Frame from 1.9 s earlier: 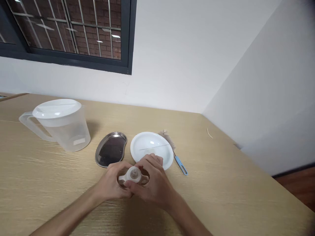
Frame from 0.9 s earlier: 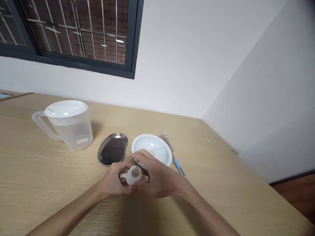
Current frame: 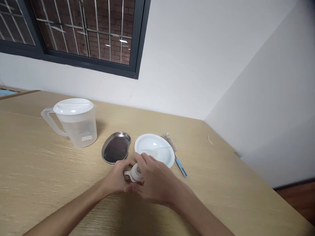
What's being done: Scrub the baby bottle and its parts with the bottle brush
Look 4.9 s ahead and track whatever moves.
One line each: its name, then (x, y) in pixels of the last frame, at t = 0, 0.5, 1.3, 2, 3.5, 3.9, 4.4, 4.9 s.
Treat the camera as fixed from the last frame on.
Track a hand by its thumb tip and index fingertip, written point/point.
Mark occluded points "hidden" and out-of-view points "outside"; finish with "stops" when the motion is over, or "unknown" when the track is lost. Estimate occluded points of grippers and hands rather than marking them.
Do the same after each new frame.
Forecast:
white screw collar ring: (136, 172) (150, 158) (150, 168) (153, 168) (164, 151) (173, 145) (180, 144) (179, 143)
clear silicone nipple with straw: (138, 169) (154, 155) (147, 169) (149, 169) (145, 170) (139, 163) (150, 139) (146, 139)
left hand: (135, 184)/(139, 170) (139, 185)/(139, 169) (142, 175)/(142, 177) (143, 175)/(144, 178) (139, 172)/(141, 174) (142, 168)/(139, 170) (154, 141)/(149, 149) (145, 141)/(142, 144)
right hand: (134, 185)/(134, 166) (146, 168)/(144, 150) (147, 178)/(145, 162) (156, 168)/(147, 162) (164, 154)/(164, 142) (172, 144)/(172, 140) (180, 141)/(177, 139) (179, 141)/(178, 139)

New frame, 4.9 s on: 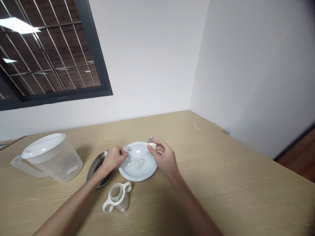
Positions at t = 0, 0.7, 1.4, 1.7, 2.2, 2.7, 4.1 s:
white screw collar ring: (152, 146) (138, 153) (129, 157) (129, 161) (129, 162) (129, 163) (119, 169)
left hand: (127, 153)/(125, 157) (133, 159)/(132, 145) (134, 167)/(134, 156) (133, 172)/(135, 159) (132, 174)/(136, 159) (134, 174)/(137, 163) (95, 146)/(95, 159)
right hand: (149, 145)/(152, 142) (137, 158)/(142, 149) (135, 163)/(135, 156) (136, 166)/(135, 163) (136, 167)/(136, 163) (135, 172)/(139, 166) (148, 149)/(154, 162)

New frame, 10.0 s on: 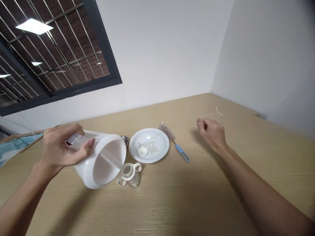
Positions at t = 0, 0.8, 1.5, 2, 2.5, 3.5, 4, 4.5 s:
clear pitcher with white lid: (98, 159) (108, 157) (101, 159) (66, 167) (89, 155) (127, 135) (123, 130) (127, 125)
left hand: (93, 139)/(79, 144) (107, 140)/(93, 142) (96, 141)/(83, 143) (40, 144)/(39, 159) unknown
right hand: (199, 121)/(205, 129) (201, 120)/(197, 121) (198, 122)/(197, 117) (193, 125)/(192, 122) (190, 127)/(189, 126) (196, 124)/(194, 122) (198, 123)/(195, 121) (199, 122)/(197, 120)

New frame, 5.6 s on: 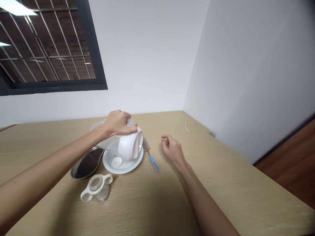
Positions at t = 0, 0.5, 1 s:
clear pitcher with white lid: (120, 141) (99, 136) (119, 138)
left hand: (134, 125)/(124, 127) (118, 122)/(107, 124) (135, 123)/(126, 125)

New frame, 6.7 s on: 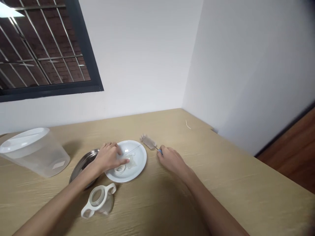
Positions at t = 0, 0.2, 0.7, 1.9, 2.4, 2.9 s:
bottle brush with blue handle: (157, 148) (158, 147) (158, 138) (126, 160) (129, 158) (129, 159)
clear plastic bottle cap: (131, 163) (131, 163) (112, 157) (96, 165) stops
left hand: (128, 159)/(121, 156) (129, 161)/(122, 159) (116, 157)/(113, 153) (93, 169)/(84, 154) (93, 169)/(85, 156) (93, 171)/(89, 157)
right hand: (160, 151)/(161, 155) (160, 150)/(161, 153) (161, 143)/(161, 146) (138, 166)/(132, 160) stops

